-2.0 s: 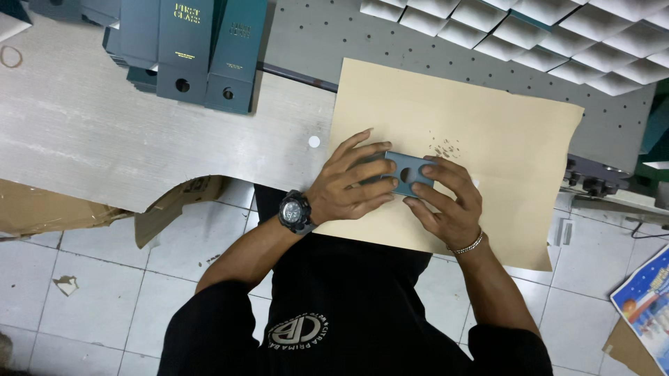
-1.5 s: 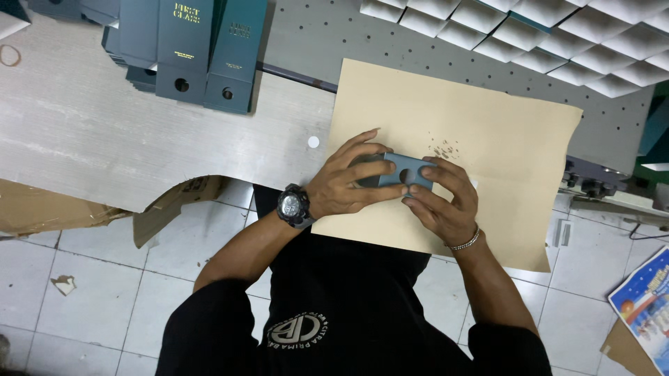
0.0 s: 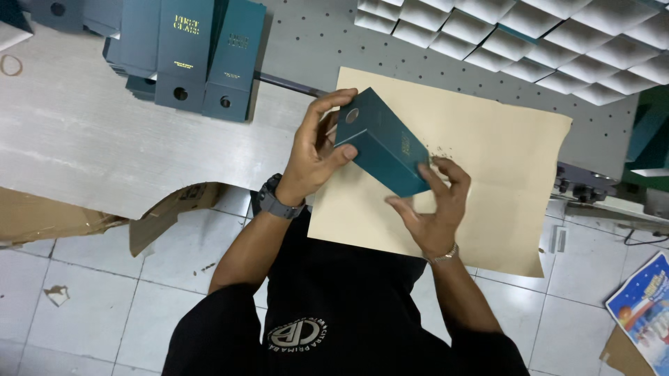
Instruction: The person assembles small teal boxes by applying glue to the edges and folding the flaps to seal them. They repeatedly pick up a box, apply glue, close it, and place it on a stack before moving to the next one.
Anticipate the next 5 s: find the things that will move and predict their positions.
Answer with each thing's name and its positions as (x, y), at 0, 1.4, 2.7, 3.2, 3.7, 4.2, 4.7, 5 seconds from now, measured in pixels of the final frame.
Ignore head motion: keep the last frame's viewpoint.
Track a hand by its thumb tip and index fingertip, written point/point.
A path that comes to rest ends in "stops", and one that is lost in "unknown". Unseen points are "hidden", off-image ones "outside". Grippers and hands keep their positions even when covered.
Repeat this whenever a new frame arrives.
teal cardboard box: (383, 143) (438, 133) hidden hidden hidden hidden hidden hidden
teal cardboard box: (233, 61) (233, 61) (233, 61) (252, 40) (365, 158) (396, 157) (388, 149) (380, 164)
left hand: (357, 147)/(345, 98) (418, 169)/(416, 107) (302, 97)/(280, 70) (263, 75)/(253, 55) (361, 187)/(373, 178) (370, 150)/(363, 150) (419, 187)/(364, 102) (392, 189)/(358, 127)
right hand: (386, 196)/(422, 165) (455, 182)/(451, 189) unknown

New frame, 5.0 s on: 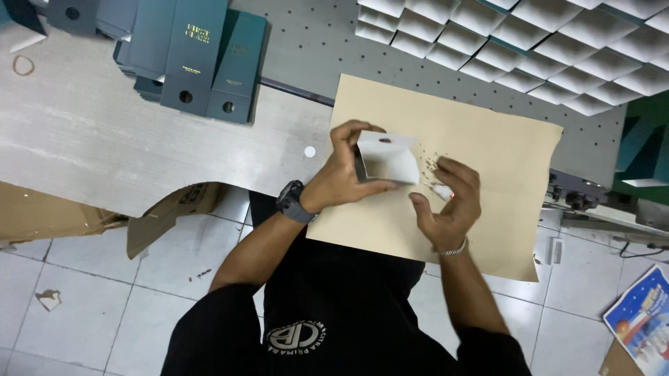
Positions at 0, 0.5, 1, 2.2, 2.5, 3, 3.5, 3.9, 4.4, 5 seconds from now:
teal cardboard box: (385, 160) (396, 166) (397, 166) (372, 171) (389, 176) (393, 174) (387, 171) (383, 168) stops
small white glue bottle: (441, 191) (441, 191) (441, 191) (441, 191) (441, 191) (457, 196) (454, 199) (423, 188) (422, 187) (434, 181)
left hand: (395, 186)/(363, 126) (392, 188)/(387, 136) (383, 187)/(387, 174) (370, 188)/(376, 184) (369, 188)/(377, 184) (370, 190)/(378, 185) (370, 180)/(376, 180) stops
right hand: (407, 194)/(433, 178) (403, 186)/(412, 178) (402, 186)/(402, 184) (393, 189)/(391, 176) (453, 187)/(438, 154) (451, 197)/(461, 186) (447, 205)/(459, 190) (426, 187)/(428, 181) (424, 186)/(428, 180) (431, 182)/(436, 175)

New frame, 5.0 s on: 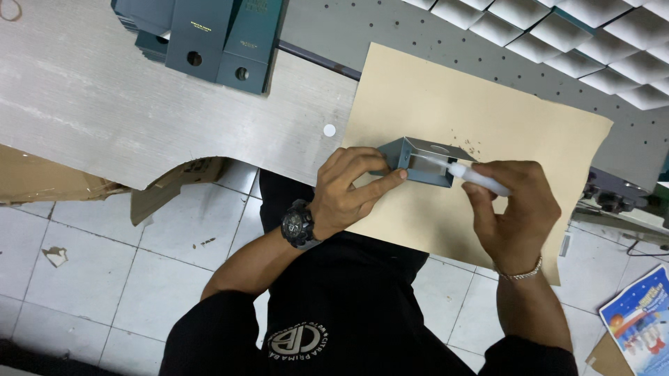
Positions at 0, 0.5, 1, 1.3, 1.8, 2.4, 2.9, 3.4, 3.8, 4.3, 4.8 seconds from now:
small white glue bottle: (478, 179) (481, 197) (485, 201) (477, 197) (491, 206) (509, 191) (507, 199) (479, 181) (473, 180) hidden hidden
right hand: (469, 177)/(477, 170) (473, 196)/(483, 188) (480, 197)/(488, 195) (472, 194)/(480, 190) (489, 199)/(495, 198) (506, 183)/(514, 183) (505, 192)/(514, 190) (475, 180)/(481, 169) (476, 163)/(450, 140) (441, 175)/(431, 164) (439, 174)/(424, 166)

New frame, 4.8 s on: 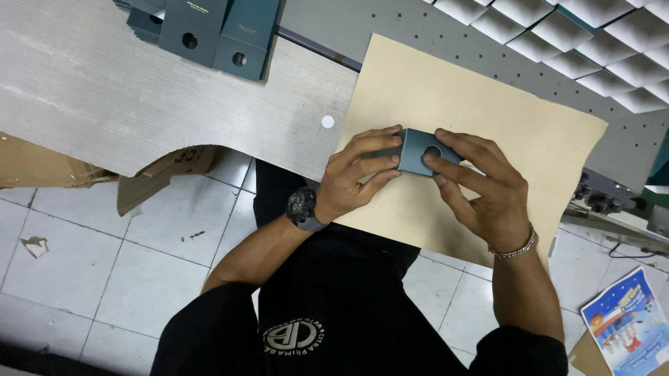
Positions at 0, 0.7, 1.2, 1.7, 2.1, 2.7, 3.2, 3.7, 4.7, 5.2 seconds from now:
teal cardboard box: (420, 153) (421, 153) (422, 152) (420, 152) (422, 154) (421, 154) (430, 155) (447, 166) hidden hidden
left hand: (401, 171)/(402, 161) (403, 172)/(410, 163) (406, 171)/(415, 166) (403, 173)/(416, 169) (405, 174)/(421, 171) (409, 174)/(419, 171) (412, 171)/(418, 158) (409, 190)/(410, 133) (379, 124)/(386, 107) (346, 97)/(346, 80)
right hand: (439, 169)/(425, 160) (440, 171)/(424, 161) (437, 173)/(439, 168) (427, 179)/(437, 170) (429, 181)/(432, 169) (428, 181)/(433, 166) (434, 182)/(507, 145) (444, 196)/(488, 183) unknown

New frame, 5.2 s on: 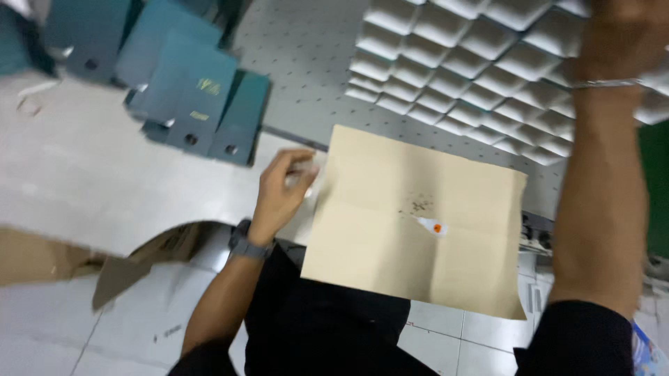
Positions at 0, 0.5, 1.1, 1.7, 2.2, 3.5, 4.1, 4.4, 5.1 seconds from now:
teal cardboard box: (186, 90) (179, 86) (339, 162) (399, 209) (387, 221) (377, 217) (374, 207) (372, 209) (363, 210)
left hand: (314, 168)/(313, 156) (242, 99)/(186, 67) (325, 172)/(335, 169) (376, 238)/(362, 154) (368, 214)/(381, 191) (372, 238)/(374, 231) (368, 236)/(371, 233) (366, 233)/(370, 228) (359, 234)/(368, 233)
right hand: (617, 13)/(607, 6) (531, 126)/(536, 113) (476, 181)/(425, 152) (375, 275)/(422, 176) (343, 266)/(425, 188) (384, 252)/(395, 238) (389, 239)/(387, 234) (390, 243)/(404, 219) (381, 240)/(377, 235)

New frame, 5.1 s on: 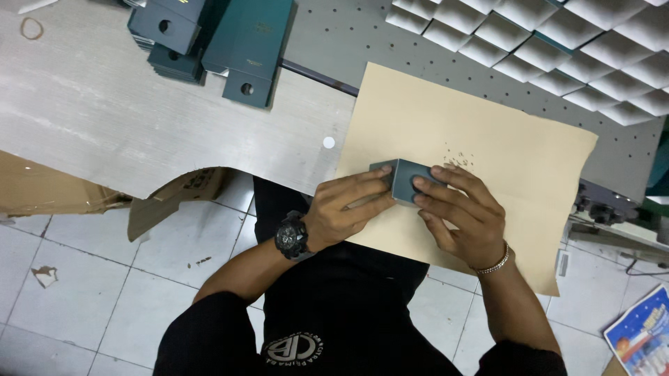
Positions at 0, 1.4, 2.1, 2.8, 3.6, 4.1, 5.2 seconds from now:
small white glue bottle: hidden (488, 215) (458, 211) (459, 210) (469, 221) (469, 223) (504, 217)
right hand: (418, 206)/(413, 200) (475, 217)/(488, 205) (453, 206)/(458, 203) (452, 207)/(461, 201) (464, 215)/(474, 213) (466, 217)/(471, 217) (497, 208)/(507, 209)

